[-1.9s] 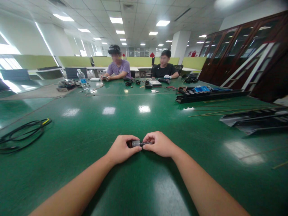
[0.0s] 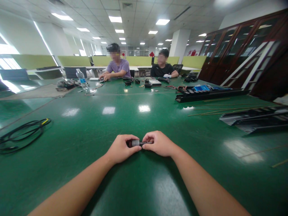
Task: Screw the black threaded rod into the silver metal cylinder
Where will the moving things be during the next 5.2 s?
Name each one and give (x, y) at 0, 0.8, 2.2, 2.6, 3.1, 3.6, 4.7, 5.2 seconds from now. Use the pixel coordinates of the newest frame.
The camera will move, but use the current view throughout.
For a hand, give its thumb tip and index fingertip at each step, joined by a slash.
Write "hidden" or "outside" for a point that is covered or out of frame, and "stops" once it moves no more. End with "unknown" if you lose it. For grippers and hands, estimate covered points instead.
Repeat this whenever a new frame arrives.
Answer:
black threaded rod: (146, 143) (146, 142) (147, 140) (147, 139) (148, 138) (151, 137) (147, 141) (145, 142)
left hand: (141, 148)/(141, 142) (139, 146)/(140, 140) (139, 144)/(139, 139) (139, 142)/(138, 138) stops
right hand: (144, 147)/(143, 145) (144, 146)/(144, 144) (146, 144)/(145, 142) (147, 143)/(146, 141) (146, 142)/(146, 141) (148, 140)/(148, 139) (145, 145)/(144, 144) (144, 146)/(144, 144)

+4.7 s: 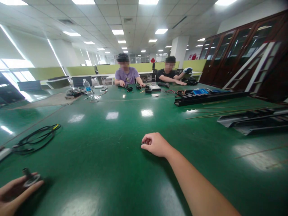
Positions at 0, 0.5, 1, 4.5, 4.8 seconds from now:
black threaded rod: (144, 143) (143, 144) (141, 152) hidden hidden
silver metal cylinder with black shaft: hidden hidden hidden (53, 169) (115, 145)
right hand: (143, 146)/(142, 145) (142, 148)/(142, 146) (140, 160)/(138, 154) (142, 158)/(138, 149) (142, 156)/(138, 147)

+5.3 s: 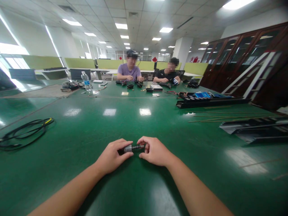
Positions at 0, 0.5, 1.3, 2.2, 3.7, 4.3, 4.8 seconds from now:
right hand: (141, 156)/(137, 147) (139, 156)/(135, 149) (137, 153)/(134, 152) (137, 154)/(134, 152) (137, 154)/(136, 152) stops

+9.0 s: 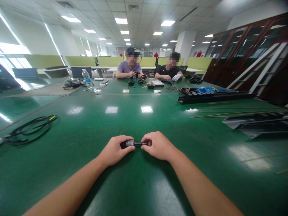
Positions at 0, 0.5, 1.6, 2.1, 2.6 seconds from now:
silver metal cylinder with black shaft: (130, 143) (129, 142) (40, 152) hidden hidden
black threaded rod: (144, 143) (146, 142) (139, 136) (133, 137) (133, 139)
left hand: (134, 147)/(136, 141) (134, 147)/(135, 141) (56, 149)/(60, 141) unknown
right hand: (143, 146)/(141, 146) (143, 145)/(141, 144) (138, 136)/(139, 135) (131, 140)/(133, 137) (131, 144)/(131, 140)

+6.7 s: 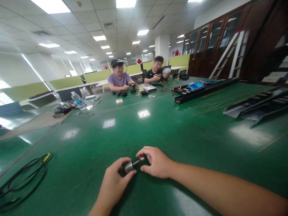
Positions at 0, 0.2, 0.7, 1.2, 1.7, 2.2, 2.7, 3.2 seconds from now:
black threaded rod: (139, 161) (141, 163) (143, 163) (144, 164) stops
right hand: (144, 169)/(137, 159) (143, 169)/(137, 159) (142, 170)/(137, 165) (142, 170)/(138, 168) stops

